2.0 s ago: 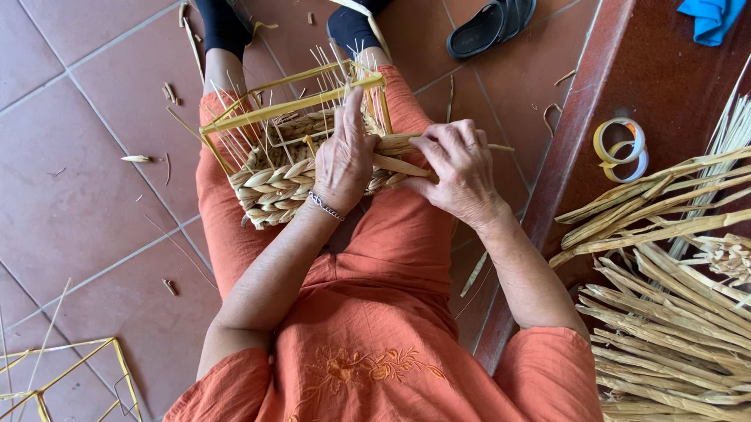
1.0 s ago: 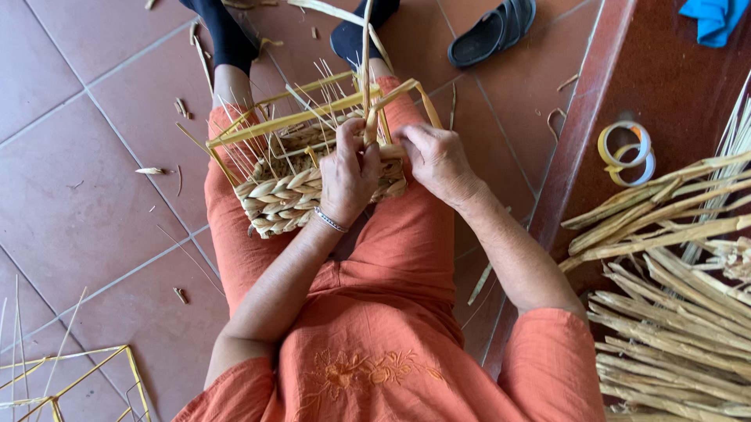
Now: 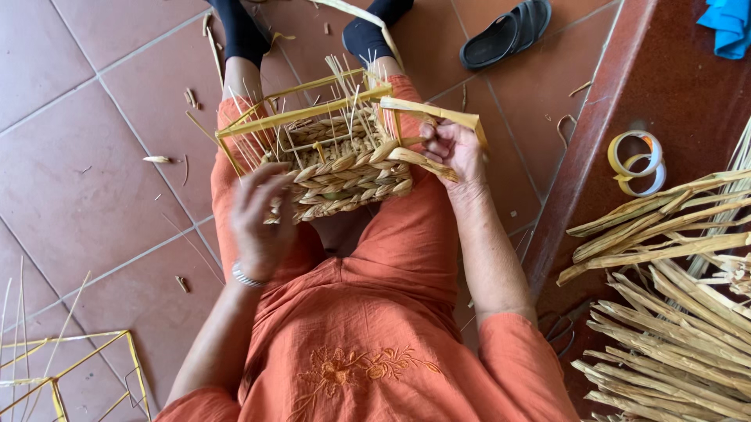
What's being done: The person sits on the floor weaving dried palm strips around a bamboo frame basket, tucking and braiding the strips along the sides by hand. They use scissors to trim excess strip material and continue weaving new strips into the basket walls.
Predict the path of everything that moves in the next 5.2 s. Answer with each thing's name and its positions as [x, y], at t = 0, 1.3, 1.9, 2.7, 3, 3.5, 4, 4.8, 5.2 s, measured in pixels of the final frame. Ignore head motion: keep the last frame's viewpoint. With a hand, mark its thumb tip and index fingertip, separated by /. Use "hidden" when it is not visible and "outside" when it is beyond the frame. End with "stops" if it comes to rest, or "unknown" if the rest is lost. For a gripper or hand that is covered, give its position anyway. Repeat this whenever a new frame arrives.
woven basket with yellow frame: [319, 152] [320, 156] [310, 153] [303, 111] [378, 88] [362, 132] [392, 141] stops
left hand: [290, 188]/[290, 174] [283, 174]/[272, 162] [383, 139]/[390, 148] [328, 89]/[320, 100] [262, 100]/[270, 109] [260, 159]/[263, 160] [297, 152]/[304, 125] [310, 166]/[312, 149] [304, 166]/[295, 160]
right hand: [439, 123]/[423, 104] [527, 143]/[513, 152] [437, 129]/[439, 124] [468, 115]/[467, 112] [512, 92]/[513, 76] [444, 172]/[466, 153] [424, 174]/[434, 161] [339, 157]/[348, 161] [321, 159]/[346, 164]

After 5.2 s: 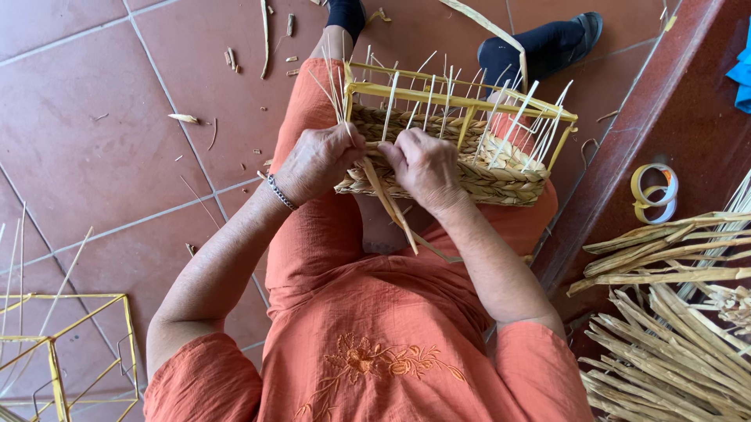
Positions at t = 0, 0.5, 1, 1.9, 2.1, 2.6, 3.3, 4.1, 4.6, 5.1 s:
woven basket with yellow frame: [452, 141] [416, 134] [398, 126] [446, 136] [446, 136] [446, 136] [446, 136] [454, 136] stops
dried palm strip: hidden hidden hidden [608, 205] [579, 230] [468, 223] [674, 228] [489, 197] [468, 187] [468, 188]
left hand: [363, 150]/[355, 143] [325, 135]/[323, 132] [289, 120]/[286, 126] [305, 109]/[306, 84] [419, 179]/[429, 155] [454, 159]/[460, 158] [485, 288]/[501, 275] [367, 135]/[365, 127] [351, 173]/[354, 163] [361, 135]/[358, 98]
right hand: [377, 145]/[400, 154] [409, 172]/[423, 182] [592, 256]/[593, 229] [616, 202]/[617, 199] [559, 196]/[569, 192] [513, 221]/[502, 217] [602, 200]/[611, 201] [403, 142]/[412, 143] [366, 146]/[384, 149] [374, 200]/[399, 185]

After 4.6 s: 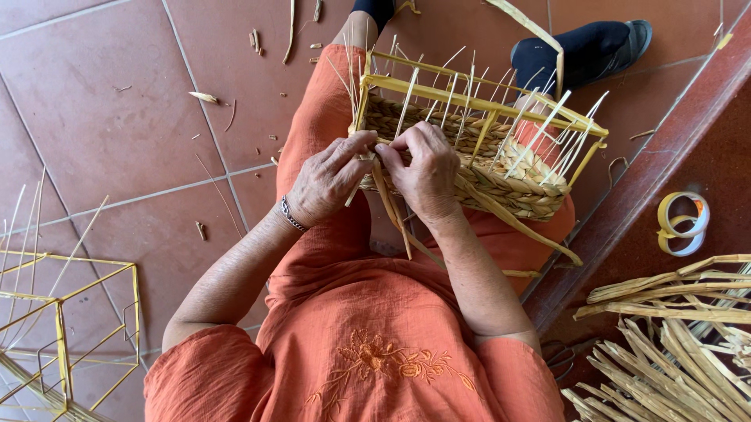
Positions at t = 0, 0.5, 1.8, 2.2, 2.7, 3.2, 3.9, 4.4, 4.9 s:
dried palm strip: [481, 199] [481, 199] [482, 214] [489, 228] [466, 164] [456, 175] [474, 175] hidden hidden
left hand: [361, 171]/[365, 162] [377, 132]/[377, 94] [387, 135]/[381, 115] [393, 149]/[398, 142] [381, 164]/[376, 156] [390, 136]/[386, 87] [410, 141]/[411, 136] [407, 180]/[426, 146] [409, 156]/[403, 144]
right hand: [380, 145]/[398, 150] [382, 201]/[409, 188] [414, 131]/[413, 126] [396, 168]/[399, 160] [407, 145]/[429, 145] [459, 170]/[478, 186] [434, 187]/[443, 178] [430, 147]/[440, 146] [444, 148]/[457, 141]

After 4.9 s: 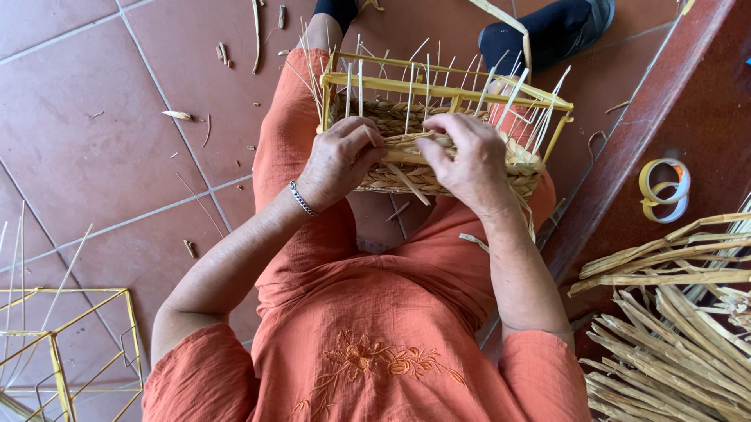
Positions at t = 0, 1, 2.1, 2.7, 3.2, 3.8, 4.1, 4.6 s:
woven basket with yellow frame: [440, 129] [439, 132] [433, 131] [421, 129] [413, 124] [417, 129] [423, 132] [425, 122]
dried palm strip: hidden hidden hidden hidden hidden [678, 267] [654, 274] [673, 267]
left hand: [384, 152]/[376, 141] [383, 134]/[394, 103] [401, 158]/[408, 144] [386, 128]/[389, 112] [338, 118]/[342, 103] [337, 118]/[335, 111] [332, 118]/[330, 97] [314, 140]/[319, 137]
right hand: [418, 141]/[430, 132] [407, 188]/[428, 166] [422, 144]/[435, 142] [468, 176]/[486, 189] [581, 261]/[581, 266] [611, 243]/[617, 246] [557, 203]/[566, 202] [577, 232]/[568, 231]

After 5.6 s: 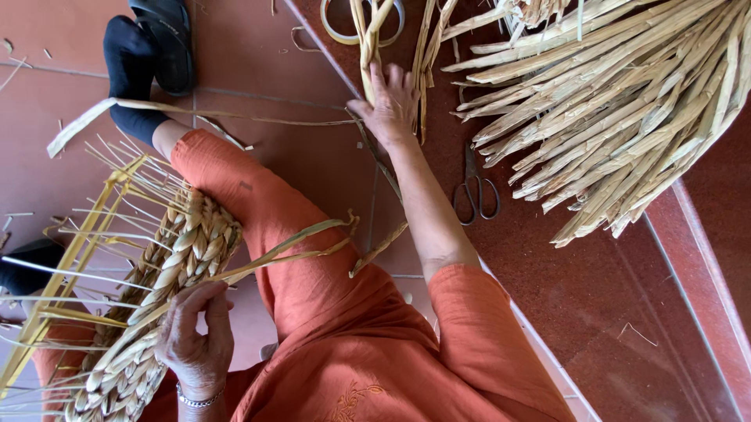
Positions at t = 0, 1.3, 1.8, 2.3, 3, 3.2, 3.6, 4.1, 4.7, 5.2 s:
woven basket with yellow frame: [123, 287] [123, 287] [123, 287] [129, 296] [143, 284] [134, 290] [134, 291] [136, 290] [119, 305] [135, 293]
dried palm strip: [371, 53] [313, 171] [283, 241] [242, 246] [248, 239] [241, 246] [253, 243] [267, 240] [281, 242] [275, 243]
long pale palm strip: [375, 23] [339, 71] [269, 130] stops
left hand: [218, 291]/[215, 287] [292, 279]/[254, 246] [225, 312]/[215, 306] [149, 330]/[133, 335] [150, 314]/[140, 326] [145, 324]/[83, 333] [140, 320]/[124, 312] [161, 312]/[136, 311] [161, 304]/[152, 304] [168, 316]/[154, 315]
right hand: [339, 87]/[365, 30] [323, 184]/[312, 165] [215, 308]/[198, 308] [154, 305]/[154, 300] [170, 309]/[163, 303] [202, 304]/[192, 291] [221, 294]/[209, 285] [135, 304]/[121, 281] [148, 330]/[119, 312] [148, 297]/[156, 264]

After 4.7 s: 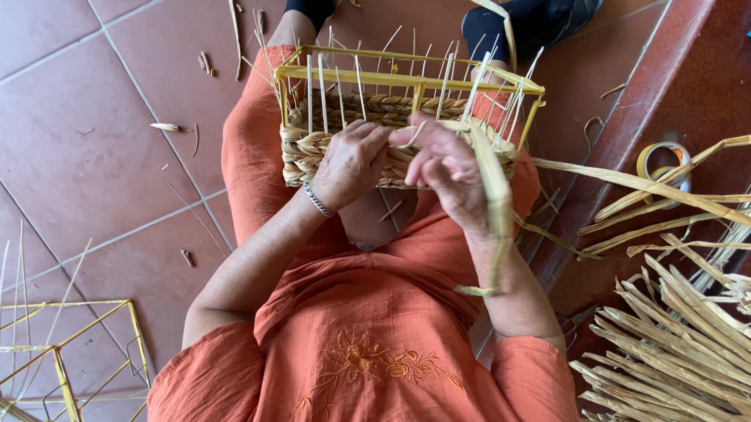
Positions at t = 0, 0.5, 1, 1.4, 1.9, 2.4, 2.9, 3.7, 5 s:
dried palm strip: [522, 225] [522, 222] [518, 205] [497, 215] [490, 145] [478, 66] [475, 120] [445, 118] [476, 195]
left hand: [387, 144]/[389, 139] [377, 154]/[381, 145] [386, 131]/[380, 85] [383, 134]/[393, 127] [400, 150]/[402, 146] [403, 117]/[395, 117] [406, 138]/[400, 143] [284, 113]/[282, 114] [277, 115]/[279, 121]
right hand: [432, 168]/[418, 131] [408, 137]/[439, 129] [452, 163]/[469, 173] [454, 196]/[464, 180] [518, 149]/[530, 129] [414, 125]/[413, 120] [409, 127]/[394, 111] [467, 117]/[453, 117] [547, 205]/[534, 200]

